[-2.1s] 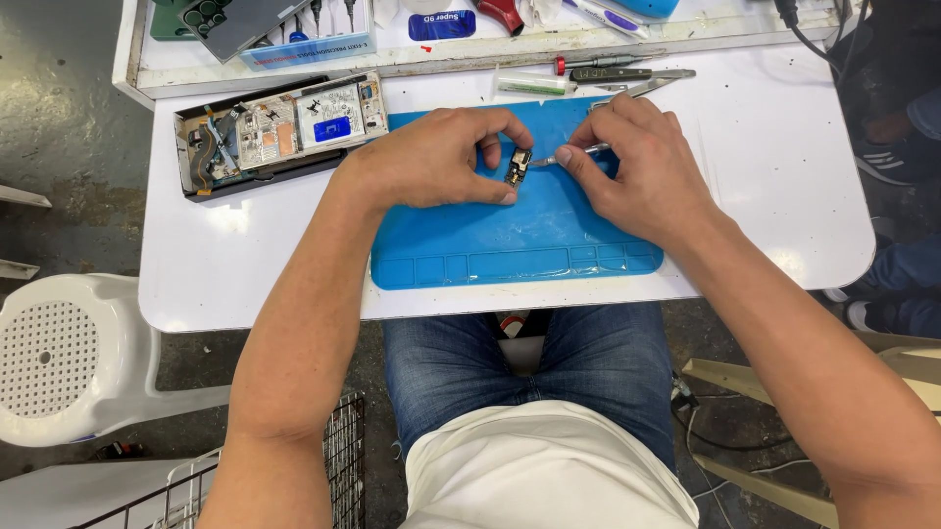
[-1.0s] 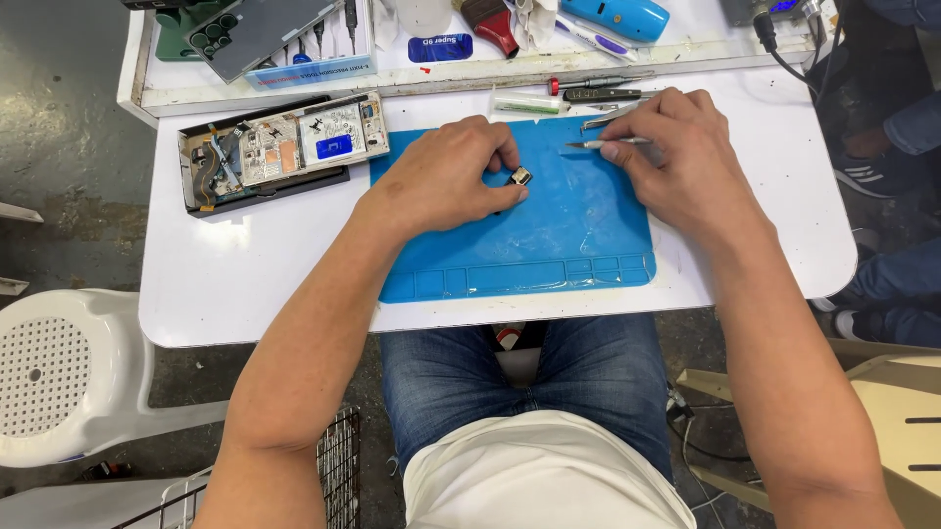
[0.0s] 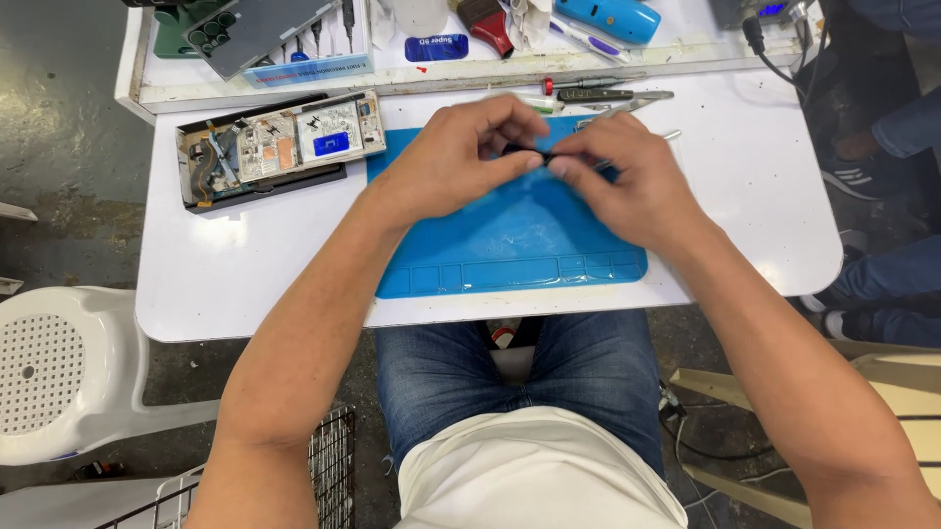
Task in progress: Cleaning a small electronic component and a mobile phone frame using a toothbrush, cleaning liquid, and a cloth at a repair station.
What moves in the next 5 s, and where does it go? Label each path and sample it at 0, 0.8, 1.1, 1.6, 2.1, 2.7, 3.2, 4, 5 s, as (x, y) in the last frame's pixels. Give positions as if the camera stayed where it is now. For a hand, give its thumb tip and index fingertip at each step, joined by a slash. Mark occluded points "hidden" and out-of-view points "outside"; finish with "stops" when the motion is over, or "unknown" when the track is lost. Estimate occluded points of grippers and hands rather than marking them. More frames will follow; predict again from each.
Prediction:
small black circuit board: (532, 153) (465, 46) (479, 56) (512, 82) (481, 56) (493, 72) (514, 102) (495, 88) hidden
white cleaning cloth: (529, 25) (523, 3) outside (524, 52) (519, 83) (529, 2) outside hidden (523, 127)
left hand: (540, 162)/(544, 139) (469, 55)/(472, 52) (481, 61)/(483, 71) (513, 86)/(521, 97) (482, 54)/(482, 65) (495, 91)/(486, 102) (508, 117)/(504, 113) (496, 104)/(492, 102) (511, 84)/(515, 85)
right hand: (552, 166)/(550, 156) (538, 7)/outside outside (510, 44)/(516, 57) (517, 56)/(523, 67) outside outside outside (527, 103)/(520, 97)

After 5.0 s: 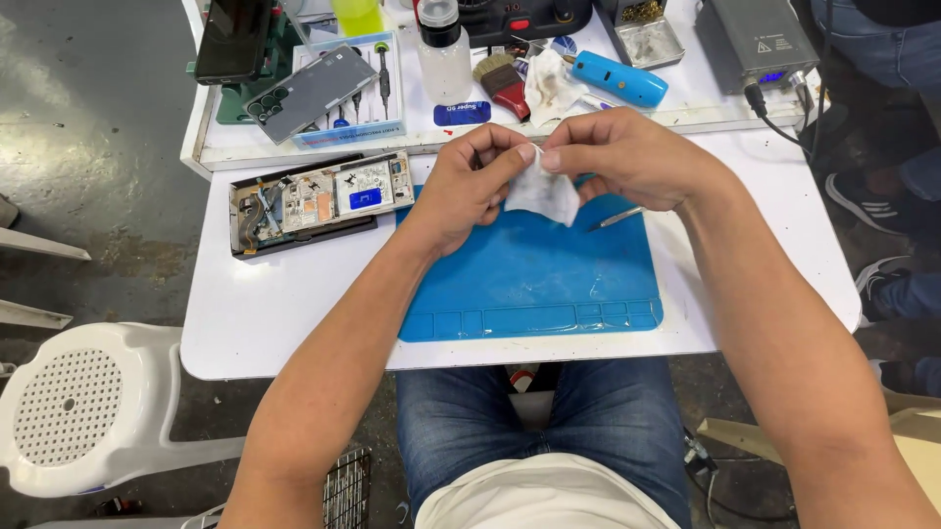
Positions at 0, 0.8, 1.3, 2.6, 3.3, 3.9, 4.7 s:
small black circuit board: hidden (479, 162) (479, 156) (474, 152) (474, 132) (513, 139) (532, 113)
white cleaning cloth: (541, 190) (566, 108) (428, 17) (429, 28) (428, 17) (550, 136) (550, 142)
left hand: (530, 152)/(533, 151) (502, 153)/(500, 124) (507, 164)/(515, 140) (496, 154)/(500, 124) (474, 124)/(487, 108) (510, 131)/(512, 127) (534, 123)/(536, 116)
right hand: (545, 167)/(538, 161) (563, 83)/(553, 94) (433, 4)/(474, 28) (431, 20)/(460, 32) outside/(484, 20) (559, 136)/(548, 142) (567, 143)/(553, 122)

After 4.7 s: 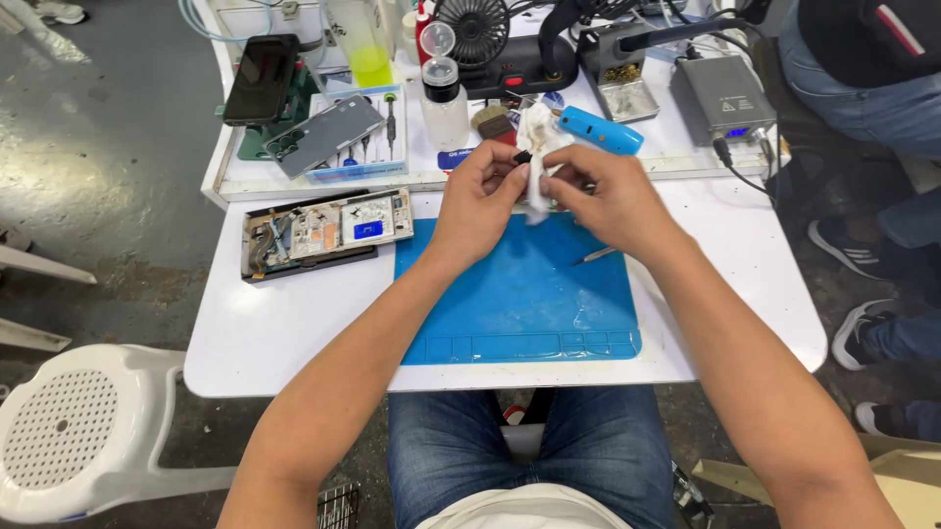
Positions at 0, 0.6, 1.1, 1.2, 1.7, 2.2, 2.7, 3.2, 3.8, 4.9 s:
small black circuit board: (522, 159) (516, 160) hidden hidden hidden hidden hidden (547, 190) (539, 173) hidden
white cleaning cloth: (538, 184) (531, 186) (538, 176) (539, 172) (550, 170) (549, 161) (555, 166) (562, 163) (555, 154) (556, 176)
left hand: (524, 167)/(526, 161) (519, 171)/(520, 166) (527, 183)/(530, 168) (529, 185)/(532, 169) (547, 191)/(543, 179) (541, 189)/(534, 188) (545, 197)/(538, 192) (549, 203)/(544, 197) (538, 181)/(535, 167) (551, 193)/(550, 180)
right hand: (553, 186)/(541, 167) (536, 180)/(532, 180) (545, 155)/(542, 162) (543, 156)/(539, 159) (561, 146)/(550, 164) (556, 153)/(545, 162) (560, 156)/(547, 162) (560, 148)/(554, 164) (569, 140)/(565, 143) (559, 147)/(548, 149)

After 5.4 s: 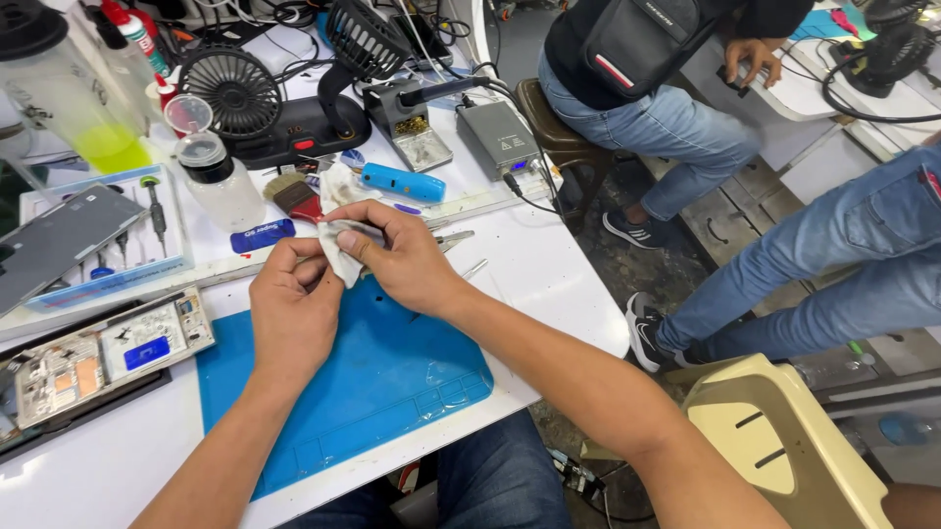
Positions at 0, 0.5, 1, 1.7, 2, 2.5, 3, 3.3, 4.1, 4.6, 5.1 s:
small black circuit board: hidden hidden hidden (343, 246) (344, 242) (330, 243) (335, 237) (329, 236) (329, 244) (315, 239) (314, 247)
white cleaning cloth: (341, 251) (344, 242) (336, 234) (380, 216) (384, 225) (350, 227) (360, 204) (353, 209) (350, 257) (372, 214) (354, 212)
left hand: (342, 256)/(337, 245) (354, 256)/(349, 251) (346, 252)/(337, 242) (350, 259)/(343, 232) (350, 259)/(346, 239) (334, 257)/(334, 239) (332, 247)/(335, 224) (318, 243)/(329, 220) (327, 248)/(330, 232) (324, 240)/(312, 216) (296, 235)/(296, 224)
right hand: (337, 228)/(328, 215) (347, 219)/(339, 226) (339, 220)/(332, 221) (372, 184)/(387, 208) (383, 175)/(398, 209) (352, 217)/(341, 215) (376, 192)/(366, 192) (364, 197)/(358, 202) (340, 237)/(340, 227) (369, 200)/(374, 202) (362, 203)/(368, 206)

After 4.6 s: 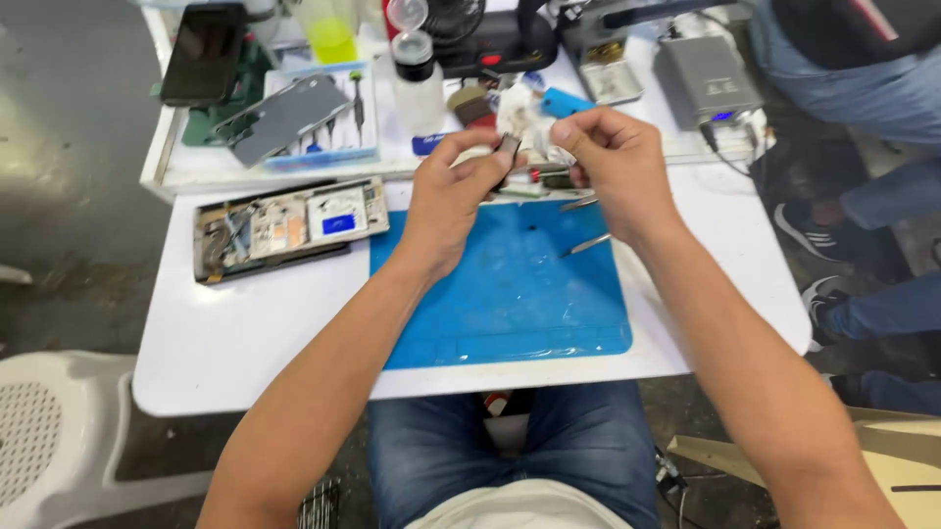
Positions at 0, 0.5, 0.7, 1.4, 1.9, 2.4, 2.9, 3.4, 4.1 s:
small black circuit board: (504, 153) (502, 161) (499, 166) (506, 155) (500, 158) (511, 194) (523, 230) (535, 267) (521, 269)
white cleaning cloth: (554, 141) (545, 134) (502, 177) (533, 141) (510, 154) (510, 168) (508, 155) (544, 218) (501, 173)
left hand: (510, 157)/(500, 131) (486, 146)/(484, 137) (495, 156)/(497, 139) (490, 148)/(493, 127) (489, 152)/(498, 133) (494, 159)/(507, 141) (498, 157)/(501, 130) (536, 259)/(521, 229) (501, 177)/(495, 178)
right hand: (557, 126)/(559, 129) (557, 125)/(559, 130) (504, 165)/(514, 158) (543, 131)/(548, 127) (515, 166)/(506, 162) (520, 176)/(511, 177) (527, 163)/(514, 148) (556, 207)/(560, 212) (579, 205)/(583, 202)

